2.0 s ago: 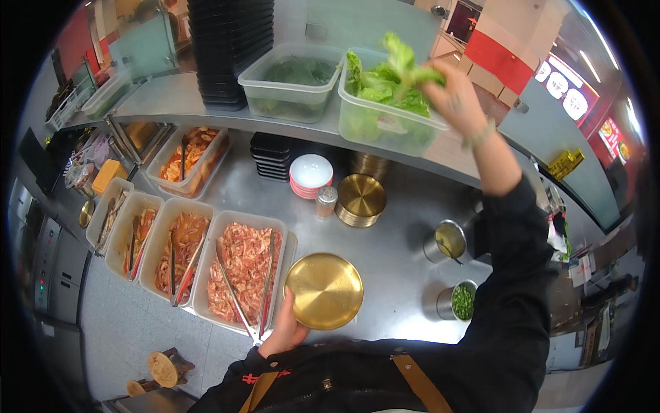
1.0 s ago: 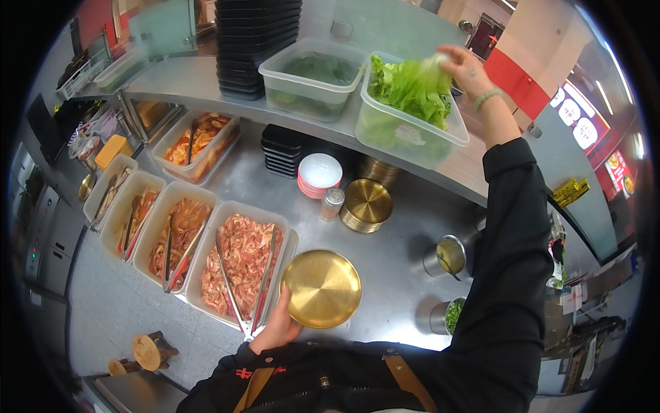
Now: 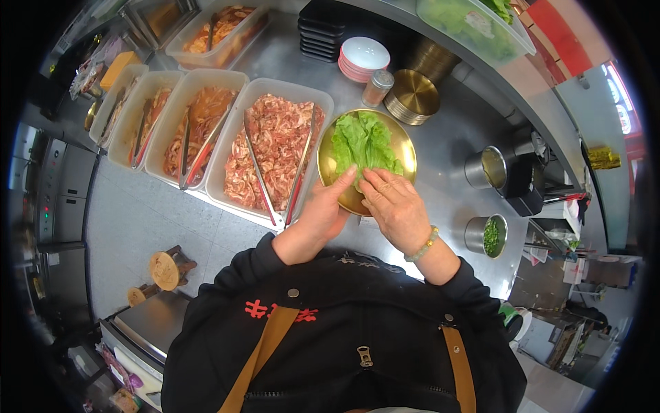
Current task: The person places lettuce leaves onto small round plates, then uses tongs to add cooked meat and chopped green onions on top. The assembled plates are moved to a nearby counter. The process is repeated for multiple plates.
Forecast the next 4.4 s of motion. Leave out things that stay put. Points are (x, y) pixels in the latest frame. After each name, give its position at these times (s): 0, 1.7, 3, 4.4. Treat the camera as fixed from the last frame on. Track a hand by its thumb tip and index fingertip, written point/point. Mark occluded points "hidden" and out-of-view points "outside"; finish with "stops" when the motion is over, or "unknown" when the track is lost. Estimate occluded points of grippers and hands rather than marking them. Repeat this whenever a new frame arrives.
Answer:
round gold plate: (367, 162) (231, 186) (263, 167) (328, 183)
small lettuce leaf: (364, 147) (221, 190) (250, 167) (312, 180)
left hand: (346, 166)/(354, 154) (222, 216)/(218, 201) (248, 189)/(243, 172) (308, 203)/(297, 182)

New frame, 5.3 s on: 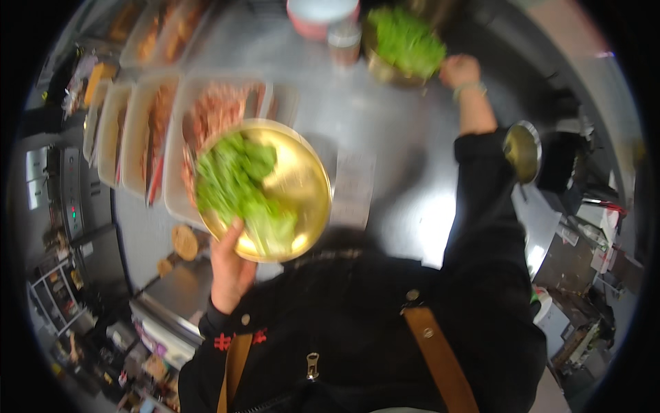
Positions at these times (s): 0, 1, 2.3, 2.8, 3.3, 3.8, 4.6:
round gold plate: (264, 190) (221, 214) (269, 182) (207, 295) (190, 283) (207, 181) (217, 168)
round gold plate: (399, 46) (400, 41) (311, 283) (276, 312) (251, 292) (260, 235) (277, 212)
round gold plate: hidden hidden hidden hidden (407, 68) (402, 47) (413, 165)
small lettuce leaf: (243, 190) (206, 219) (253, 186) (205, 301) (188, 291) (197, 189) (208, 176)
broad lettuce leaf: (406, 41) (407, 37) (328, 263) (287, 317) (262, 298) (275, 238) (291, 212)
left hand: (237, 219)/(234, 197) (203, 244)/(200, 222) (237, 219)/(257, 193) (224, 313)/(229, 290) (199, 306)/(204, 282) (194, 214)/(209, 196) (209, 201)/(225, 180)
right hand: (439, 63)/(442, 69) (440, 44)/(442, 50) (378, 270)/(379, 242) (317, 321)/(299, 305) (359, 141)/(355, 131) (408, 83)/(409, 84) (378, 195)/(379, 184)

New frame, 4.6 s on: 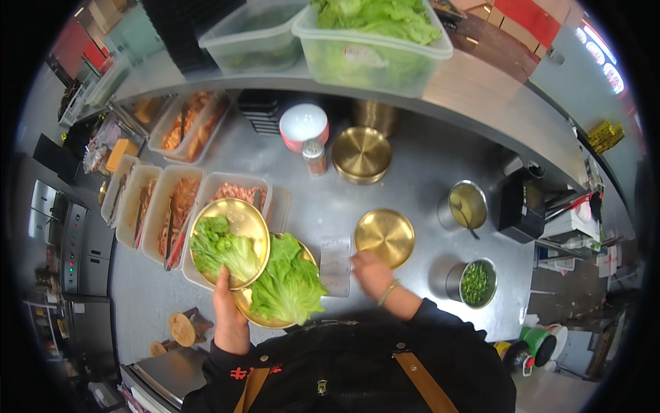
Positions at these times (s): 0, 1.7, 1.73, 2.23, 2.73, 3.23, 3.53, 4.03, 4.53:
round gold plate: (230, 244) (228, 216) (230, 217) (227, 221) (222, 240) (214, 245) (218, 235) (203, 214) (203, 228)
round gold plate: (274, 281) (280, 261) (281, 261) (278, 262) (277, 277) (271, 281) (270, 278) (259, 256) (258, 270)
small lettuce leaf: (223, 249) (221, 221) (222, 221) (219, 226) (214, 246) (208, 252) (210, 240) (196, 221) (196, 234)
broad lettuce leaf: (286, 281) (293, 262) (294, 263) (292, 264) (291, 278) (285, 281) (284, 277) (272, 256) (273, 266)
ruffled lettuce leaf: hidden hidden hidden hidden hidden (387, 18) (383, 10) outside (400, 9)
bunch of lettuce leaves: (376, 19) outside outside (342, 8) (342, 8) (342, 8) (342, 8) (342, 8) hidden
left hand: (223, 266)/(234, 255) (229, 242)/(240, 232) (230, 241)/(241, 232) (227, 245)/(238, 233) (222, 263)/(231, 251) (216, 267)/(229, 254) (214, 262)/(221, 250) (204, 242)/(213, 228) (202, 252)/(212, 238)
right hand: (357, 272)/(356, 263) outside outside (393, 2)/outside outside (390, 26)/(389, 19) (389, 5)/(389, 4) outside (434, 1)/(437, 3)

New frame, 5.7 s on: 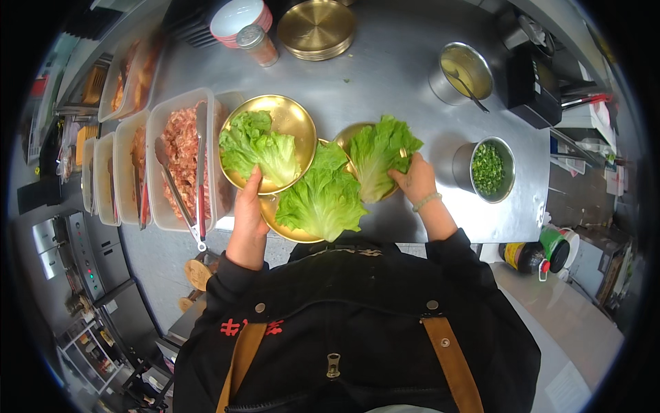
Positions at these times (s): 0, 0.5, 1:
round gold plate: (268, 144) (341, 94) (347, 89)
round gold plate: (307, 192) (362, 131) (379, 127)
round gold plate: (369, 162) (386, 208) (387, 206)
small lettuce leaf: (259, 148) (335, 95) (343, 89)
broad lettuce leaf: (322, 194) (373, 131) (391, 125)
ruffled lettuce leaf: (382, 155) (397, 205) (401, 198)
left hand: (255, 167)/(263, 155) (330, 107)/(331, 103) (402, 227)/(412, 199)
right hand: (393, 172)/(410, 160) (408, 220)/(421, 206) (419, 209)/(436, 192)

